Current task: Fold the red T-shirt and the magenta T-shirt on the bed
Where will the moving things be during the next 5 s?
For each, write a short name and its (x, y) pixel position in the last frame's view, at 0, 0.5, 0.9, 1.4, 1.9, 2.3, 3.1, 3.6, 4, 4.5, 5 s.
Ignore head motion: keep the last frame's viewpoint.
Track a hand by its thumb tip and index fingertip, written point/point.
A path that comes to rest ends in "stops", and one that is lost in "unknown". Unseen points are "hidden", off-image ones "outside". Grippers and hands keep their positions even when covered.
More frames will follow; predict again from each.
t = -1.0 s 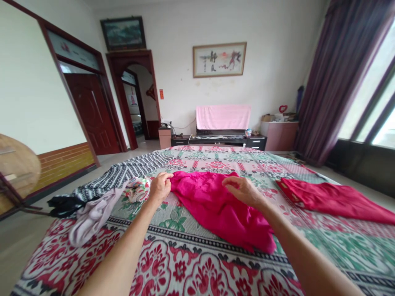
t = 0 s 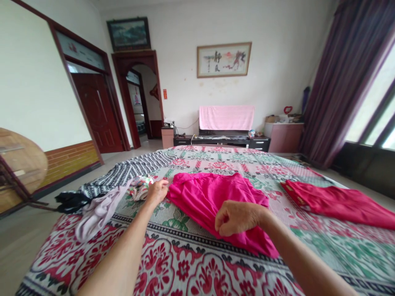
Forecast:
magenta T-shirt: (217, 200) (219, 198) (223, 191) (221, 202) (212, 197) (211, 198) (212, 197) (208, 188) (211, 192) stops
left hand: (165, 187)/(169, 184) (168, 199)/(176, 197) (167, 176)/(172, 174) (200, 198)/(200, 188) (164, 184)/(164, 189) (165, 188)/(165, 190) (163, 193)/(165, 191) (158, 190)/(160, 188) (160, 189)/(161, 189) (160, 188)/(161, 188) (158, 191)/(162, 184)
right hand: (225, 232)/(221, 239) (231, 207)/(231, 212) (230, 181)/(230, 188) (218, 191)/(215, 196) (229, 182)/(225, 182) (235, 189)/(230, 188) (236, 215)/(233, 214) (254, 195)/(246, 193) (267, 201)/(260, 193) (247, 215)/(239, 200) (263, 200)/(256, 192)

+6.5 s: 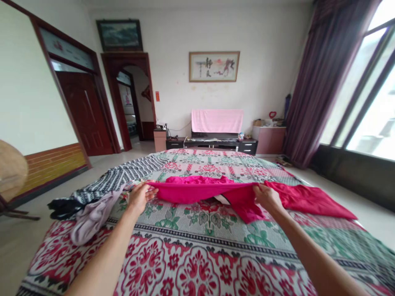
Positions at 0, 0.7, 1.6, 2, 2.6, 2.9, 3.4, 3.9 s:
magenta T-shirt: (204, 191) (203, 152) (205, 152) (201, 138) (201, 189) (204, 150) (205, 165) (205, 183)
left hand: (151, 185)/(151, 182) (142, 120)/(140, 116) (122, 91)/(117, 90) (107, 77)/(100, 77) (124, 106)/(119, 106) (143, 113)/(140, 110) (155, 168)/(156, 166) (152, 193)/(154, 192)
right hand: (253, 188)/(256, 193) (270, 132)/(268, 134) (293, 101)/(289, 110) (327, 76)/(313, 86) (281, 95)/(282, 106) (269, 101)/(263, 110) (256, 168)/(251, 165) (249, 200)/(251, 206)

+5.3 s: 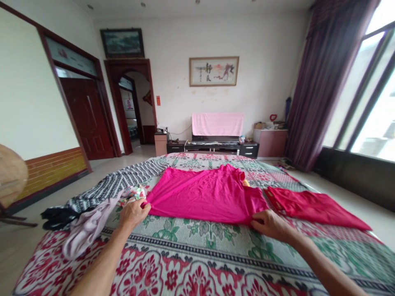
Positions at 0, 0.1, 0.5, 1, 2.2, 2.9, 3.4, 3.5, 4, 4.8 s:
left hand: (148, 203)/(146, 205) (150, 202)/(145, 208) (152, 202)/(151, 204) (153, 205)/(153, 208) (218, 224)/(222, 223) (271, 235)/(271, 237) (252, 211)/(255, 211) (242, 210)/(244, 209) (241, 220)/(241, 219) (221, 225)/(222, 224)
right hand: (253, 222)/(262, 231) (254, 224)/(264, 234) (264, 194)/(263, 192) (268, 193)/(268, 191) (270, 208)/(263, 206) (275, 207)/(264, 203) (278, 204)/(270, 200) (279, 203)/(271, 200) (281, 215)/(275, 213) (263, 234)/(264, 234)

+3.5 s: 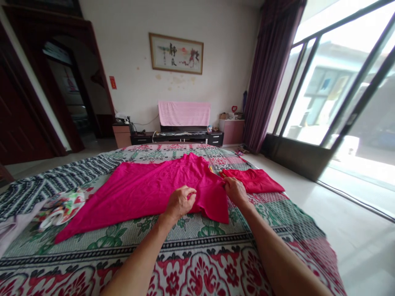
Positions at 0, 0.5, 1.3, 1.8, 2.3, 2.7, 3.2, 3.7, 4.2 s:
left hand: (195, 194)/(198, 194) (195, 204)/(196, 203) (175, 214)/(177, 212) (191, 213)/(197, 210) (195, 208)/(198, 208) (194, 204)/(195, 203) (196, 215)/(204, 218) (196, 219)/(208, 215) (126, 203)/(134, 197)
right hand: (227, 182)/(223, 181) (228, 192)/(225, 191) (211, 212)/(213, 212) (220, 210)/(220, 213) (217, 211)/(214, 209) (208, 212)/(208, 204) (224, 208)/(222, 214) (216, 203)/(216, 207) (219, 206)/(215, 208)

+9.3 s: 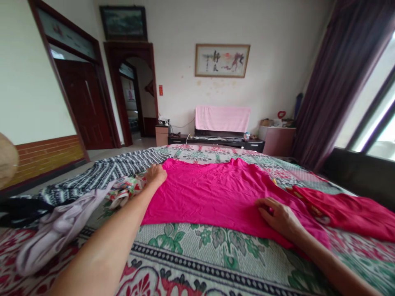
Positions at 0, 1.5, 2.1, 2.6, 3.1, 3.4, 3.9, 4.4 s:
small floral cloth: (125, 191) (123, 184) (116, 194) stops
left hand: (163, 171)/(161, 171) (122, 191)/(127, 190) (150, 210)/(152, 203) (151, 211)/(151, 205) (149, 216)/(147, 208) (149, 217)/(148, 211) (143, 222)/(145, 219) (145, 218)/(146, 217)
right hand: (262, 210)/(257, 207) (262, 208)/(256, 205) (269, 209)/(261, 207) (299, 227)/(292, 229) (322, 269)/(292, 241) (344, 248)/(308, 237) (334, 248)/(312, 245) (322, 241)/(309, 240)

